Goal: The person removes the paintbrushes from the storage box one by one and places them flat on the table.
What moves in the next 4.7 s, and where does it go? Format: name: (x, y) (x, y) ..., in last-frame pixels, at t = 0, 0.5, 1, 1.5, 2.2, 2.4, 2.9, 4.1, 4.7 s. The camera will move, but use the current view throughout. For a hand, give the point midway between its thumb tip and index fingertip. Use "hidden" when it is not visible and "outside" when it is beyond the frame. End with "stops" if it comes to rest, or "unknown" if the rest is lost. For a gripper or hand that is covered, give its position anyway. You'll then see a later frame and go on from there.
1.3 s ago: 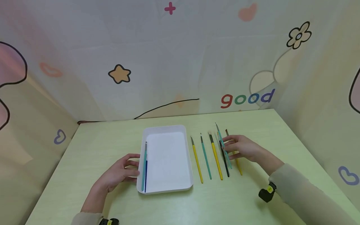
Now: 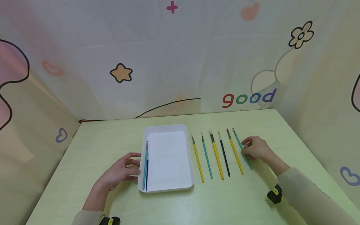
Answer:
teal paintbrush: (145, 165) (145, 165) (145, 165) (145, 165) (145, 165) (145, 165) (144, 165) (156, 162) (172, 160)
right hand: (239, 146) (231, 140) (203, 140) (175, 149) (154, 157) (153, 157) (149, 158) (159, 155) (174, 152)

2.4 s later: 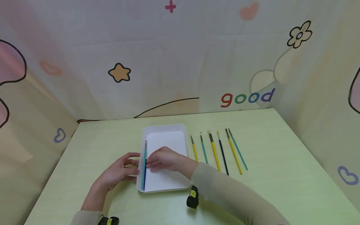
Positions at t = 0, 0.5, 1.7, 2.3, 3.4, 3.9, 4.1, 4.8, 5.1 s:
teal paintbrush: (144, 166) (143, 165) (154, 162) (171, 159) (219, 145) (236, 141) (238, 143) (243, 147) (243, 146)
left hand: (145, 158) (145, 159) (145, 158) (145, 159) (144, 164) stops
right hand: (151, 157) (148, 158) (157, 155) (173, 152) (218, 138) (233, 134) (235, 136) (239, 140) (236, 137)

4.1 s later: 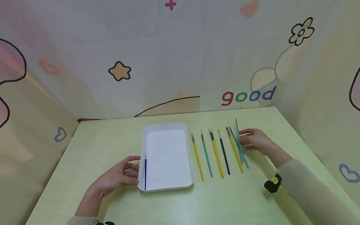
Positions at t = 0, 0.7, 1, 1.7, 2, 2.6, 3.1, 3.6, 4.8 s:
short dark blue paintbrush: (146, 172) (146, 172) (146, 172) (146, 172) (146, 172) (146, 172) (146, 172) (144, 171) (165, 160)
right hand: (236, 134) (239, 139) (236, 135) (196, 143) (180, 150) (159, 158) (155, 159) (149, 163) (166, 151)

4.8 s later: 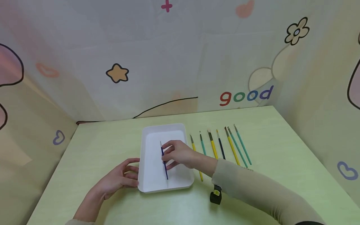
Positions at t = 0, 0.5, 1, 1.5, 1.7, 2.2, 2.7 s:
short dark blue paintbrush: (164, 161) (191, 153) (220, 145) (239, 142) (244, 142) (253, 143) (253, 144)
left hand: (145, 166) (144, 166) (145, 166) (145, 166) (145, 166) (145, 166) (137, 159)
right hand: (165, 151) (189, 143) (215, 136) (234, 134) (239, 135) (247, 138) (247, 135)

